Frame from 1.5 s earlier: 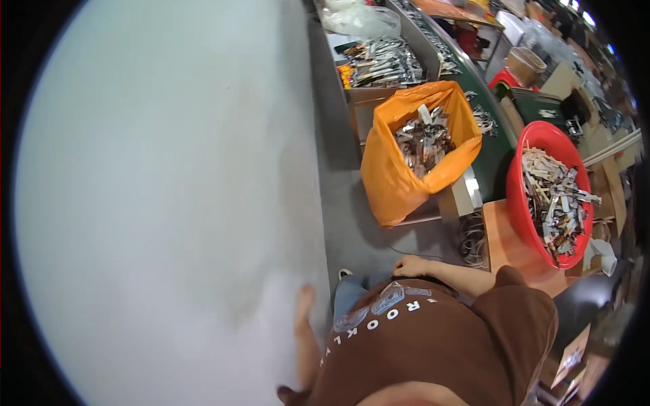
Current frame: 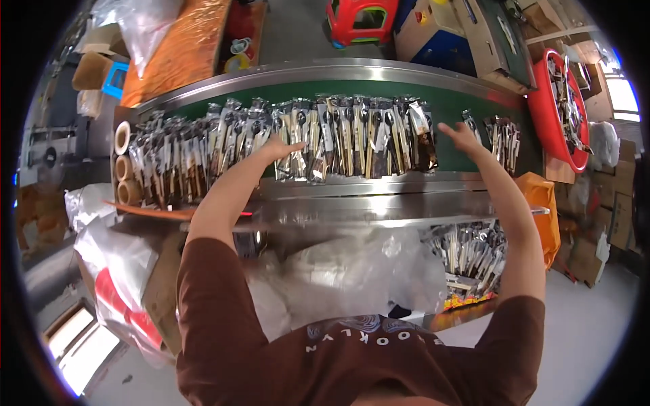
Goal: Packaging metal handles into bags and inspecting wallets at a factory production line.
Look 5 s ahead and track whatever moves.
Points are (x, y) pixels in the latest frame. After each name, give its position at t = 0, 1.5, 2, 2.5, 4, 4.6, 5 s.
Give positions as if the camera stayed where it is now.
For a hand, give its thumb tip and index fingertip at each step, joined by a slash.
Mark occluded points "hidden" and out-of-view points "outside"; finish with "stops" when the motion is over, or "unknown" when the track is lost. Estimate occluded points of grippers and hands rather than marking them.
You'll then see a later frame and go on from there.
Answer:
bundle of wrapped cutlery packets: (355, 137) (60, 321) (44, 267) (45, 220) outside outside outside

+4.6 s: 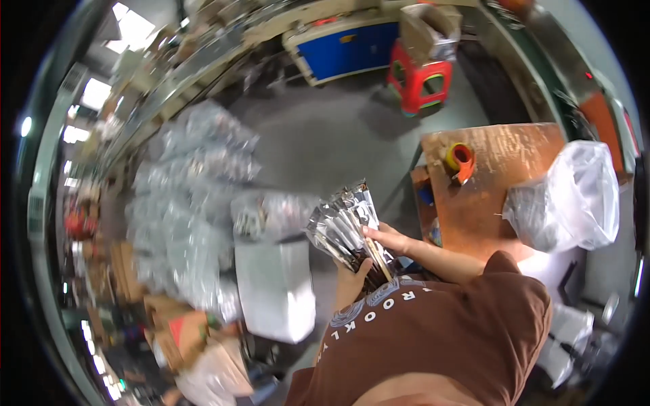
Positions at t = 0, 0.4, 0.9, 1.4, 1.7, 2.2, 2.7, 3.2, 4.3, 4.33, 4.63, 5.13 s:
bundle of wrapped cutlery packets: (349, 231) (395, 102) (441, 10) (422, 31) (441, 16) hidden hidden hidden hidden hidden hidden (438, 15)
bundle of wrapped cutlery packets: hidden (504, 18) (504, 18) (504, 18) (504, 18) (504, 18) (505, 20) (506, 21) (538, 61) (539, 62) (546, 63) (478, 19)
left hand: (368, 261)/(348, 246) (396, 136)/(386, 122) (443, 31)/(438, 29) (421, 58)/(421, 62) (437, 33)/(423, 25) (496, 33)/(488, 28) (501, 31)/(492, 32) (504, 28)/(499, 22) (539, 64)/(534, 67) (541, 65)/(535, 69) (547, 64)/(539, 67) (479, 15)/(473, 17)
right hand: (363, 231)/(358, 230) (406, 120)/(402, 127) (452, 29)/(453, 33) (419, 38)/(425, 45) (475, 29)/(469, 33) (530, 68)/(530, 73) (515, 41)/(522, 51) (520, 51)/(521, 59) (541, 72)/(539, 81) (542, 74)/(538, 82) (553, 69)/(546, 70) (476, 17)/(472, 24)

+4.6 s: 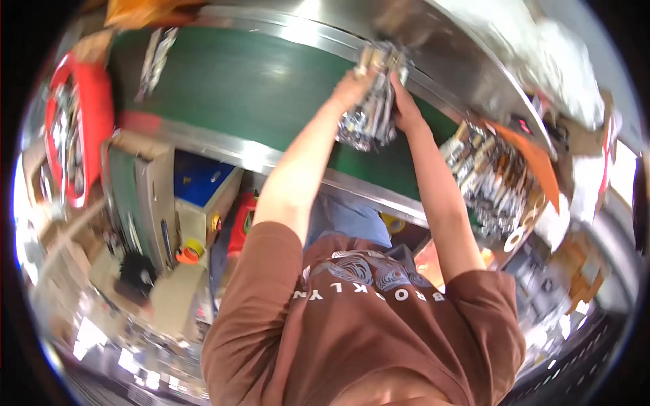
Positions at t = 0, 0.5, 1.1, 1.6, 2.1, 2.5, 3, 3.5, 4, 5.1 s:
bundle of wrapped cutlery packets: (373, 96) (236, 266) (252, 303) (247, 281) (239, 288) hidden hidden hidden hidden hidden
clear plastic liner bag: (244, 295) (244, 295) (244, 295) (245, 268) (250, 284) (266, 315) (390, 321) (412, 300) (397, 289) (401, 290)
orange tape dispenser with yellow tape: (362, 330) (362, 330) (362, 330) (362, 330) (362, 330) (362, 330) (362, 330) (372, 327) (449, 309) (385, 334)
left hand: (374, 71)/(356, 76) (230, 269)/(226, 258) (260, 293)/(258, 281) (276, 270)/(283, 269) (250, 295)/(255, 299) (262, 316)/(271, 319) (387, 322)/(387, 316) (415, 302)/(410, 299) (402, 302)/(397, 306) (406, 290)/(404, 290)
right hand: (395, 74)/(377, 79) (223, 247)/(230, 241) (252, 295)/(256, 305) (237, 266)/(247, 289) (229, 280)/(234, 286) (263, 322)/(268, 324) (372, 335)/(368, 336) (369, 329)/(371, 325) (458, 306)/(449, 300) (385, 326)/(377, 328)

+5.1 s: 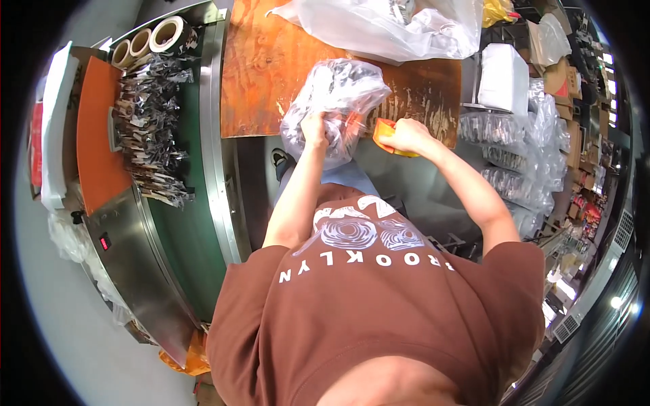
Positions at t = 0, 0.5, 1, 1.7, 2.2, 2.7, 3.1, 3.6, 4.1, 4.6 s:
clear plastic liner bag: (333, 110) (301, 102) (312, 100) (336, 162) (436, 75) outside (350, 7) outside hidden hidden
orange tape dispenser with yellow tape: (396, 138) (419, 128) (407, 113) (407, 113) (407, 113) (407, 113) hidden hidden hidden hidden
large translucent plastic sack: (396, 25) (396, 25) (396, 25) (396, 25) (396, 25) (354, 6) outside outside stops
left hand: (325, 107)/(329, 107) (291, 106)/(293, 104) (281, 108)/(284, 115) (313, 85)/(335, 72) (451, 35)/(468, 23) outside outside outside (118, 128)/(120, 121) (125, 188)/(127, 179)
right hand: (382, 140)/(399, 140) (406, 133)/(417, 131) (321, 93)/(319, 89) (382, 175)/(353, 154) (471, 56)/(456, 37) (508, 4)/outside (343, 10)/(361, 1) outside (77, 102)/(90, 96) (66, 106)/(71, 101)

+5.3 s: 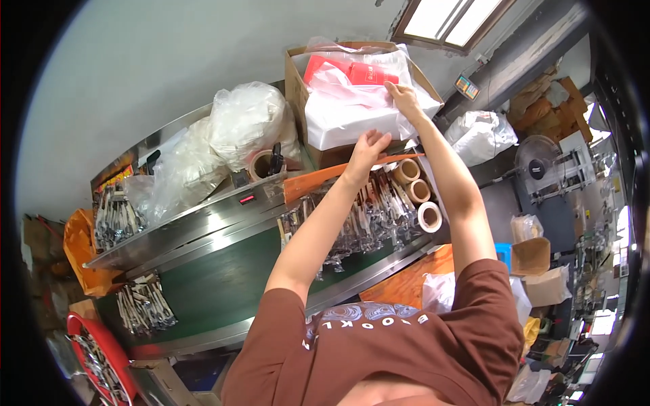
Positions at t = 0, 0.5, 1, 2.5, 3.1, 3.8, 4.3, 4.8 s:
clear plastic liner bag: (355, 96) (374, 155) (277, 381) outside outside hidden hidden hidden
bunch of wrapped cutlery packets: (145, 307) (145, 307) (145, 307) (145, 307) (145, 307) (195, 285) (196, 279) (171, 291)
left hand: (386, 136)/(382, 132) (365, 164)/(364, 169) (211, 376)/(222, 378) outside outside (241, 309)/(235, 303) (235, 292)/(234, 283) (167, 308)/(166, 304)
right hand: (386, 84)/(387, 95) (404, 133)/(400, 138) (295, 248)/(291, 254) outside (289, 404)/(288, 400) (246, 232)/(243, 227) (263, 245)/(265, 228) (171, 299)/(183, 285)

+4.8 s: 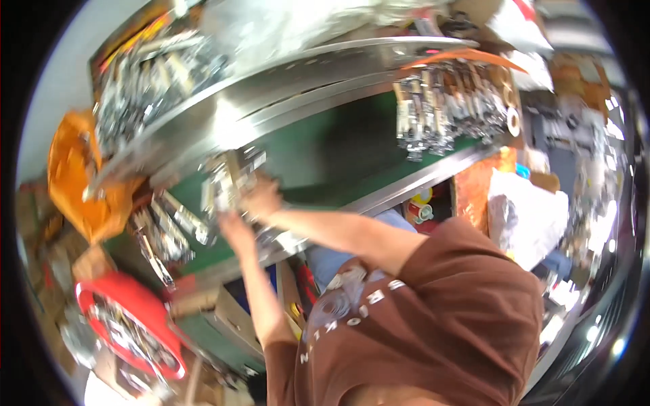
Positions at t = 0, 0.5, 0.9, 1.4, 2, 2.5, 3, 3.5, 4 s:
bunch of wrapped cutlery packets: (232, 185) (190, 215) (202, 216) stops
bundle of brown and silver cutlery packets: (429, 110) (429, 110) (428, 106) (394, 141) (398, 158) (358, 379) (370, 342) (367, 337) (368, 344)
left hand: (233, 212)/(227, 206) (235, 188)/(217, 187) (423, 120)/(383, 112) (396, 158)/(364, 148) (394, 157)/(369, 149) (370, 354)/(341, 371) (356, 345)/(359, 338) (375, 312)/(373, 326) (375, 294)/(373, 294)
right hand: (239, 197)/(252, 173) (433, 75)/(453, 82) (441, 99)/(453, 93) (408, 146)/(397, 142) (395, 141)/(388, 141) (363, 362)/(343, 356) (350, 342)/(346, 328) (337, 329)/(337, 322) (350, 351)/(348, 350)

